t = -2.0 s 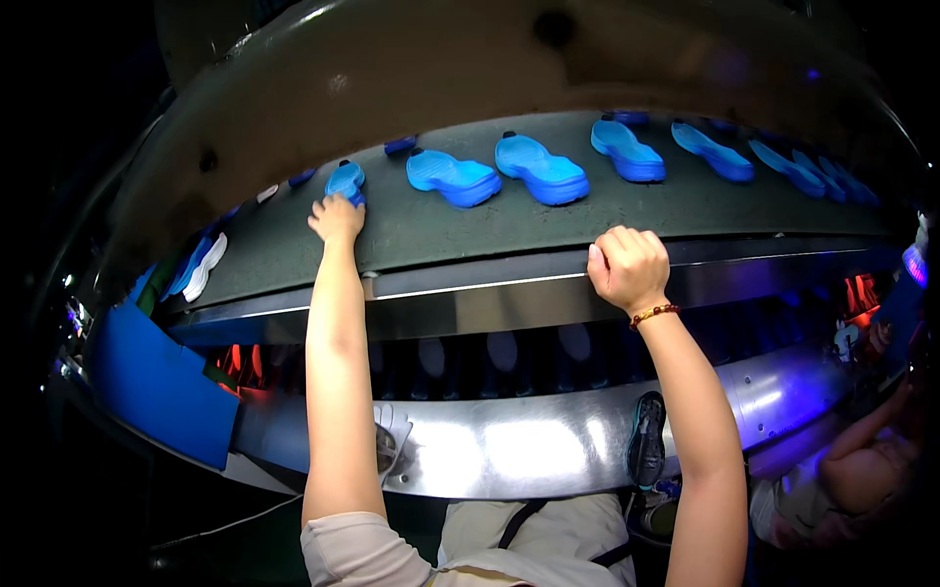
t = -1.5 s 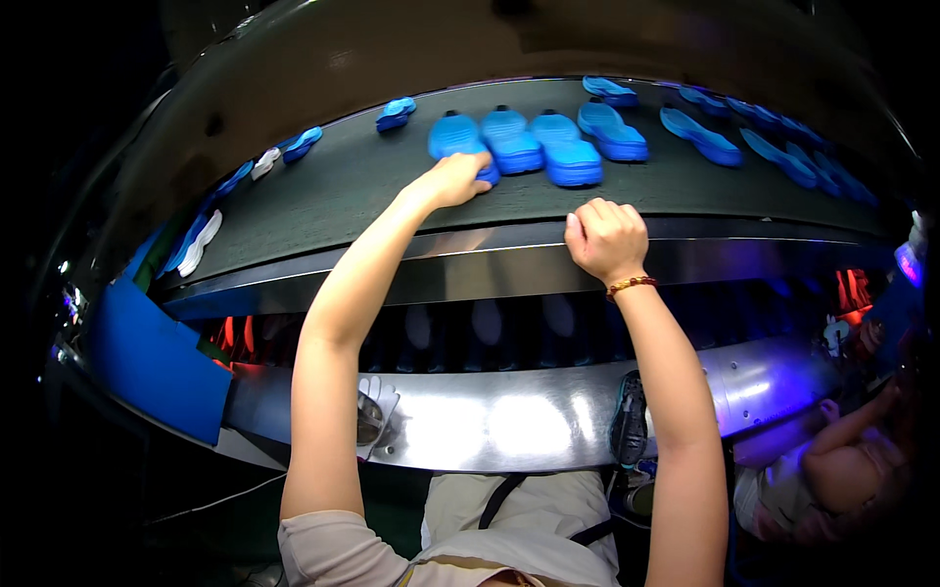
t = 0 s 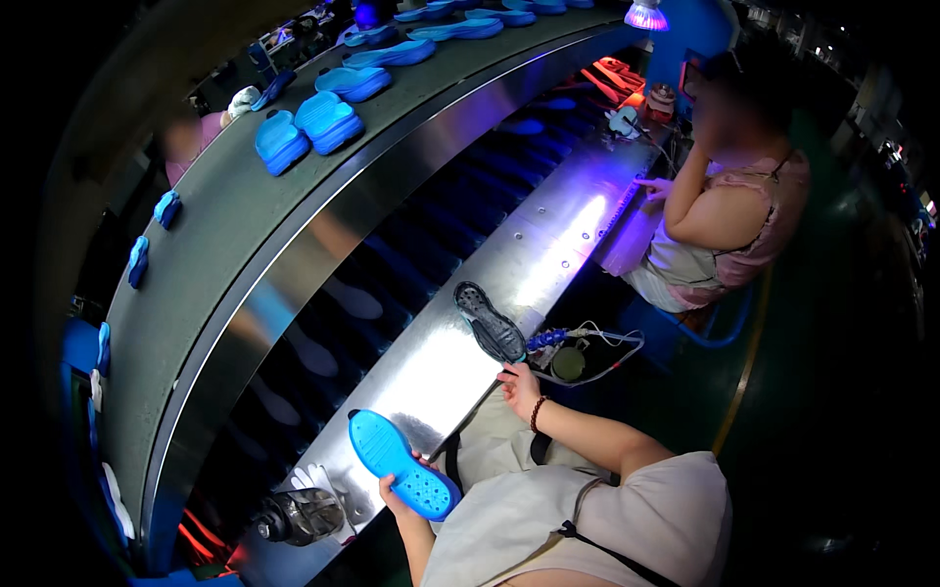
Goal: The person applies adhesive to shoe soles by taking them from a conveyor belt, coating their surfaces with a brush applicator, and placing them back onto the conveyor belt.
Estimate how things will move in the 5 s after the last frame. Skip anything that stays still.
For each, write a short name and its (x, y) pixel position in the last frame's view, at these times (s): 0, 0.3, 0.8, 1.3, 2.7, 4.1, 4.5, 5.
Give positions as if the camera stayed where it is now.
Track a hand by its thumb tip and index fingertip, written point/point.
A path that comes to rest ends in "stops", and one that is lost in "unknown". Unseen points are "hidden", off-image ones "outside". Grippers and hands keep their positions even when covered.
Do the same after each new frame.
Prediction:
blue shoe sole: (399, 464) (394, 469) (403, 468) (406, 406) (384, 414) (371, 421) (340, 425) (316, 435)
black brush applicator with hose: hidden (487, 323) (473, 298) (437, 356) (428, 391) (430, 425) (430, 409) (450, 435)
left hand: (391, 477)/(410, 452) (383, 481)/(403, 456) (392, 480)/(413, 456) (357, 422)/(412, 383) (332, 435)/(380, 382) (318, 445)/(368, 390) (298, 464)/(340, 391) (279, 476)/(307, 399)
right hand: (516, 362)/(501, 367) (468, 320)/(464, 311) (457, 302)/(455, 299) (435, 362)/(420, 352) (422, 407)/(404, 394) (433, 443)/(414, 439) (430, 429)/(410, 421) (452, 452)/(431, 448)

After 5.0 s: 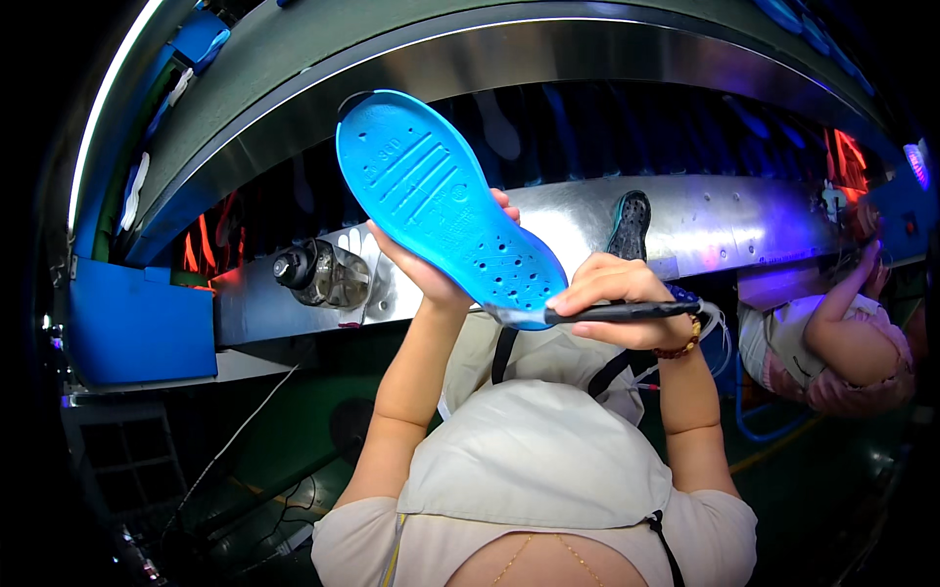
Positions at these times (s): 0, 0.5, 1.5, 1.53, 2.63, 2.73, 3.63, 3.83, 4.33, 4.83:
blue shoe sole: (445, 210) (440, 194) (557, 282) (553, 279) (473, 232) (493, 241) (478, 235) (472, 229) (448, 212) (490, 179)
black brush applicator with hose: (590, 313) (587, 276) (605, 328) (612, 329) (615, 304) (592, 269) (573, 346) (579, 301) (602, 309) (574, 331)
left hand: (363, 225)/(468, 169) (357, 215)/(463, 157) (521, 257)/(547, 271) (517, 256)/(545, 271) (401, 209)/(472, 205) (428, 210)/(507, 203) (407, 210)/(493, 184) (391, 207)/(479, 177) (354, 186)/(458, 149) (429, 216)/(492, 186)
right hand: (575, 330)/(564, 310) (587, 287)/(571, 269) (596, 345)/(574, 333) (596, 342)/(574, 329) (598, 321)/(588, 297) (581, 282)/(574, 260) (544, 345)/(539, 323) (563, 319)/(558, 297) (591, 329)/(581, 313) (565, 335)/(557, 315)

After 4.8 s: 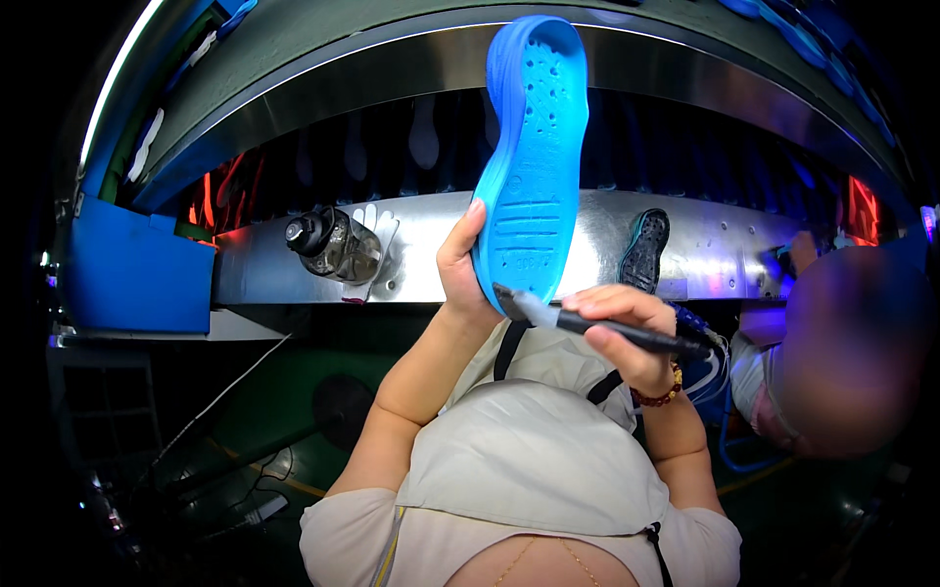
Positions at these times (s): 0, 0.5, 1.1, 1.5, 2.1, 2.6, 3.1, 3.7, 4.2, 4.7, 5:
blue shoe sole: (532, 173) (539, 161) (598, 267) (576, 288) (549, 271) (555, 255) (547, 256) (536, 254) (508, 242) (506, 253) (358, 136)
black brush applicator with hose: (595, 326) (600, 321) (616, 364) (642, 336) (636, 321) (588, 256) (635, 221) (566, 271) (619, 277) (568, 313) (660, 288)
left hand: (469, 199)/(531, 180) (464, 188)/(522, 173) (548, 230)/(578, 247) (551, 253)/(568, 270) (526, 251)/(544, 257) (542, 250)/(559, 254) (525, 246)/(547, 253) (522, 240)/(545, 246) (464, 239)/(515, 240) (460, 253)/(505, 251) (268, 177)/(343, 129)
right hand: (585, 329)/(581, 310) (586, 327)/(584, 307) (598, 373)/(586, 359) (623, 359)/(612, 342) (616, 340)/(605, 319) (562, 243)/(561, 267) (619, 205)/(613, 215) (548, 282)/(561, 253) (614, 275)/(605, 262) (568, 307)/(560, 300) (683, 285)/(662, 271)

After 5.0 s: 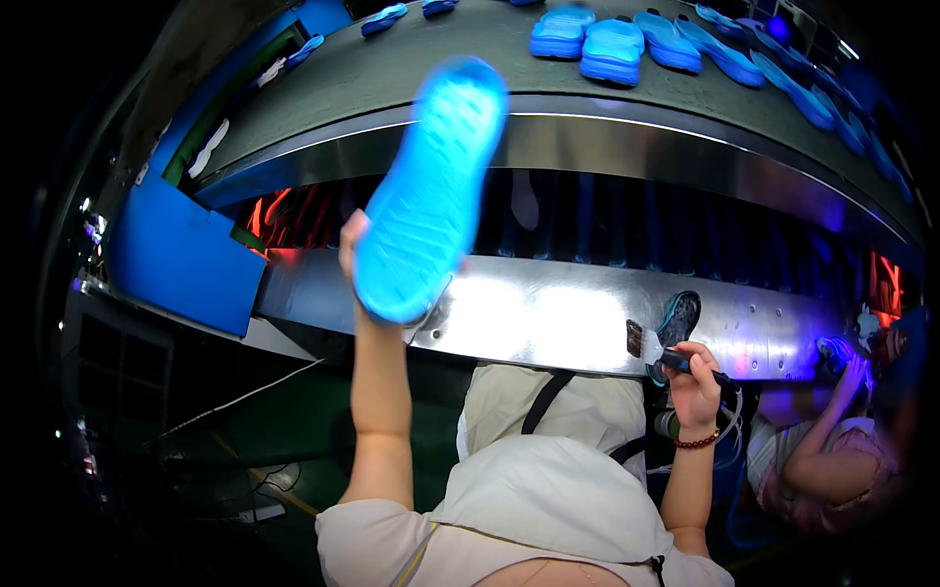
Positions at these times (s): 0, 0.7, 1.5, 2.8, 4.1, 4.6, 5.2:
blue shoe sole: (429, 194) (291, 102) stops
blue shoe sole: (561, 32) (558, 33) (491, 91) (580, 316) (568, 264) (566, 257) (648, 291)
black brush applicator with hose: (676, 360) (674, 355) (685, 352) (635, 360) (661, 367) (644, 382) (653, 387)
left hand: (357, 218)/(426, 191) (558, 70)/(534, 39) (419, 144)/(431, 132) (532, 279)/(601, 295) (484, 250)/(583, 238) (478, 240)/(574, 227) (575, 293)/(615, 291)
right hand: (696, 358)/(680, 345) (676, 359)/(674, 340) (685, 348)/(682, 336) (622, 366)/(618, 352) (638, 383)/(636, 364) (632, 392)/(629, 372) (638, 400)/(630, 380)

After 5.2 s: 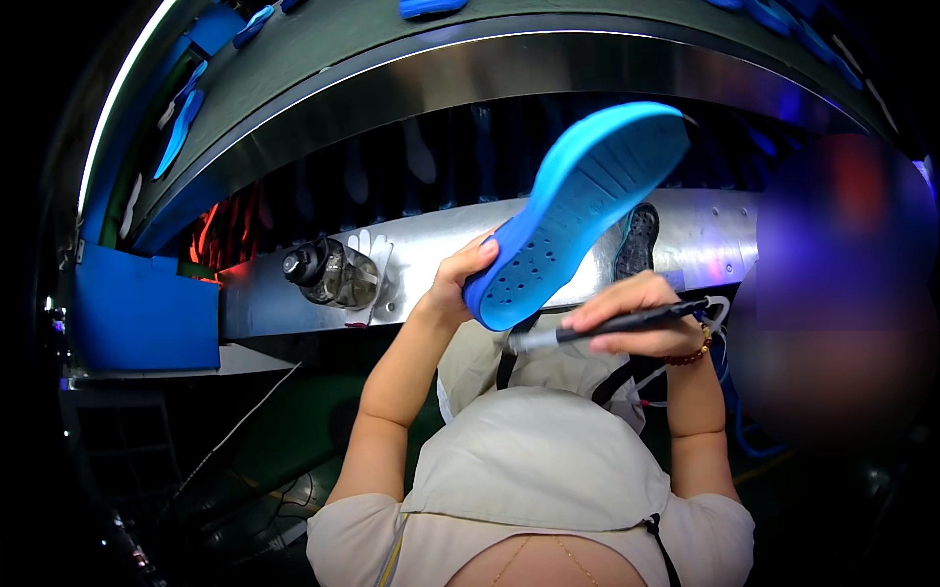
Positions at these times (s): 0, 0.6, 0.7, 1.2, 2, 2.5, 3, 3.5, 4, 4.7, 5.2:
blue shoe sole: (573, 217) (555, 288) (555, 281) (528, 262) (509, 262) (489, 256) (473, 229) (511, 178) (512, 167) (579, 277) (558, 294)
black brush applicator with hose: (605, 326) (629, 330) (623, 307) (640, 316) (564, 288) (579, 346) (602, 317) (595, 296) (601, 290) (613, 346) (630, 312)
left hand: (488, 238)/(541, 223) (518, 268)/(543, 277) (509, 258)/(539, 270) (449, 243)/(493, 251) (441, 220)/(521, 211) (411, 218)/(501, 192) (383, 203)/(476, 169) (449, 220)/(518, 186) (447, 207)/(504, 186) (535, 244)/(561, 260) (532, 270)/(540, 279)
right hand: (591, 343)/(575, 324) (616, 343)/(596, 329) (613, 329)/(595, 315) (627, 325)/(613, 309) (555, 297)/(548, 281) (558, 343)/(547, 325) (597, 332)/(588, 311) (591, 310)/(582, 286) (591, 312)/(581, 287) (602, 356)/(582, 348) (621, 329)/(604, 317)

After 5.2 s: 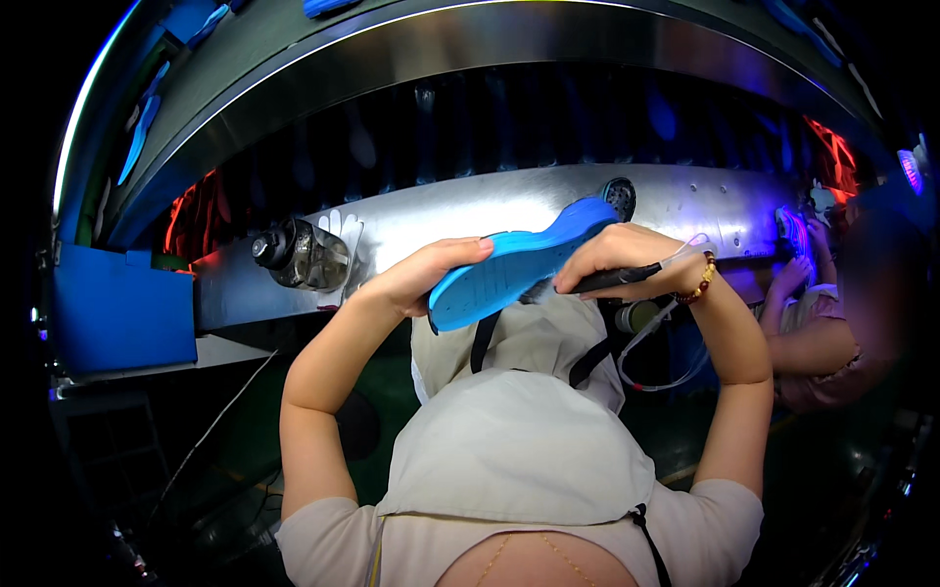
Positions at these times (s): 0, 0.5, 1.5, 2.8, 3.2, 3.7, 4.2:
blue shoe sole: (521, 266) (504, 224) (150, 113) stops
blue shoe sole: (332, 4) (332, 4) outside (538, 248) (483, 222) (518, 239) (467, 189)
black brush applicator with hose: (595, 280) (596, 189) (612, 235) (583, 189) (566, 314) (590, 232) (592, 297)
left hand: (491, 240)/(503, 251) (458, 213)/(505, 219) (330, 6)/outside (467, 212)/(550, 210) (414, 203)/(495, 194) (437, 200)/(526, 194) (368, 197)/(482, 153)
right hand: (586, 298)/(568, 286) (593, 184)/(583, 180) (623, 235)/(609, 216) (566, 189)/(559, 174) (552, 321)/(544, 306) (571, 252)/(558, 233) (575, 304)/(565, 285)

